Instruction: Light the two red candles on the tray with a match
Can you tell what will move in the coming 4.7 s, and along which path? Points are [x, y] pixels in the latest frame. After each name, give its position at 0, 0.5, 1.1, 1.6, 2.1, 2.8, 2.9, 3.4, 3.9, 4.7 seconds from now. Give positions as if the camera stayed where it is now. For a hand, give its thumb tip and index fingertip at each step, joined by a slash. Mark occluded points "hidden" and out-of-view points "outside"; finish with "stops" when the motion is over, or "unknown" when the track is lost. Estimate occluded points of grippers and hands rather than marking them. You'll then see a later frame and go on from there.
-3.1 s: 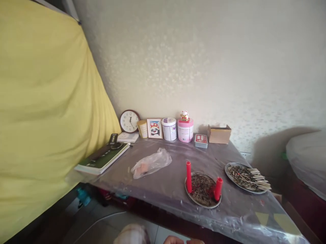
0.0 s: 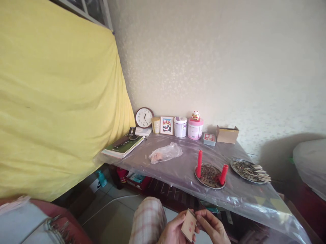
small brown matchbox: [189, 225] [189, 226] [185, 228] [186, 234] [187, 237] [188, 241] [188, 242] [188, 241] [188, 237] [186, 230]
wooden matchstick: hidden hidden hidden hidden hidden hidden hidden hidden [194, 228] [200, 215]
left hand: [185, 212]/[194, 214] [186, 215]/[193, 219] [185, 219]/[193, 217] [186, 221]/[192, 216] [187, 222]/[194, 220] [191, 226]/[199, 229] [192, 227]/[199, 229] [192, 228]/[199, 228] [188, 224]/[195, 222] [184, 217]/[191, 212]
right hand: [197, 214]/[195, 220] [196, 212]/[198, 220] [194, 214]/[196, 223] [192, 219]/[188, 222] [193, 223]/[189, 227] [195, 231]/[195, 239] [195, 231]/[196, 241] [197, 232]/[197, 240] [201, 229]/[199, 236] [198, 217]/[201, 223]

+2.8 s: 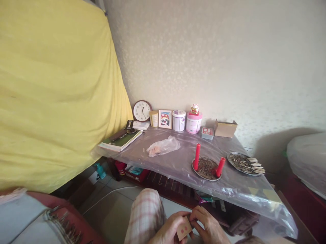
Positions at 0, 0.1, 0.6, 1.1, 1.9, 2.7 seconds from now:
small brown matchbox: [184, 228] [184, 229] [184, 228] [184, 225] [182, 218] [183, 214]
wooden matchstick: hidden hidden hidden [189, 217] [196, 205] [197, 206]
left hand: [188, 215]/[195, 218] [188, 216]/[194, 218] [188, 217]/[195, 217] [184, 213]/[191, 211] [181, 207]/[188, 202] [183, 206]/[187, 197]
right hand: [190, 219]/[190, 226] [191, 219]/[191, 227] [193, 220]/[193, 227] [196, 217]/[194, 223] [194, 207]/[196, 212] [201, 204]/[200, 204]

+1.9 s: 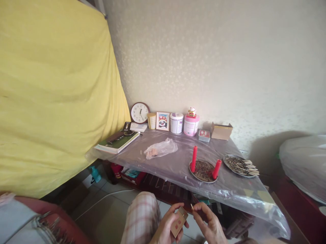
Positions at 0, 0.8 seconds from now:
right hand: [191, 209]/[193, 214] [198, 206]/[197, 206]

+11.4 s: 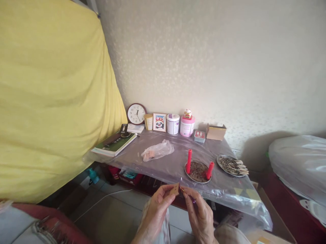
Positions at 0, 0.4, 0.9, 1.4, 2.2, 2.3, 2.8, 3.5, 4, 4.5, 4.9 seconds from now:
small brown matchbox: [175, 190] [175, 189] [177, 191] [178, 190] [178, 191] [178, 191] [175, 194] [174, 195] [172, 200] [171, 201] [171, 204]
wooden matchstick: [182, 190] [180, 190] [193, 186] [189, 188] [198, 182] [199, 182] [199, 179] [200, 175] [199, 171] [197, 163] [196, 159]
left hand: [174, 192]/[175, 186] [173, 189]/[175, 187] [176, 189]/[177, 187] [176, 190]/[178, 188] [176, 191]/[177, 189] [175, 192]/[177, 189] [172, 195]/[173, 193] [171, 196]/[173, 194] [168, 200]/[169, 197] [166, 201]/[169, 199] [165, 204]/[169, 202]
right hand: [186, 194]/[182, 190] [187, 193]/[182, 193] [194, 186]/[190, 187] [194, 191]/[191, 190] [203, 186]/[201, 187] [204, 185]/[202, 186] [204, 181]/[202, 184] [204, 177]/[203, 178] [203, 172]/[204, 174] [201, 165]/[202, 167] [200, 161]/[201, 164]

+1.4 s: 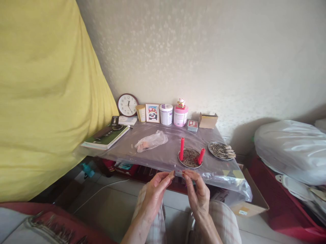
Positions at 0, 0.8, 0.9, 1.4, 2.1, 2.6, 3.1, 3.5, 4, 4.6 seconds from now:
small brown matchbox: [171, 176] [171, 177] [171, 177] [168, 180] [168, 181] [167, 185] [165, 186] stops
wooden matchstick: [182, 173] [190, 167] [191, 167] [192, 164] [192, 161] [191, 157] [190, 150] [189, 147] [188, 141] [187, 139]
left hand: [169, 176]/[171, 174] [169, 177]/[171, 175] [169, 177]/[170, 175] [165, 180]/[166, 179] [165, 181]/[167, 180] [162, 185]/[164, 182] [160, 187]/[164, 185] stops
right hand: [187, 175]/[184, 175] [195, 171]/[193, 171] [195, 170]/[194, 171] [196, 166]/[194, 168] [196, 162]/[195, 163] [195, 158]/[196, 160] [193, 151]/[195, 153] [192, 148]/[193, 151] [191, 143]/[191, 146] [190, 140]/[190, 143]

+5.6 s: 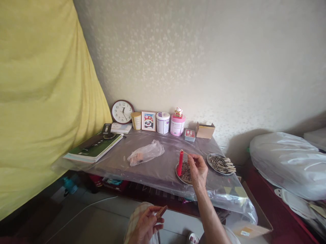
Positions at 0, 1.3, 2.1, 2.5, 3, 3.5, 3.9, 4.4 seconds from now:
wooden matchstick: [186, 153] [206, 162] [209, 167] stops
right hand: [188, 155]/[189, 157] [212, 166]/[211, 167] [215, 170]/[213, 172] stops

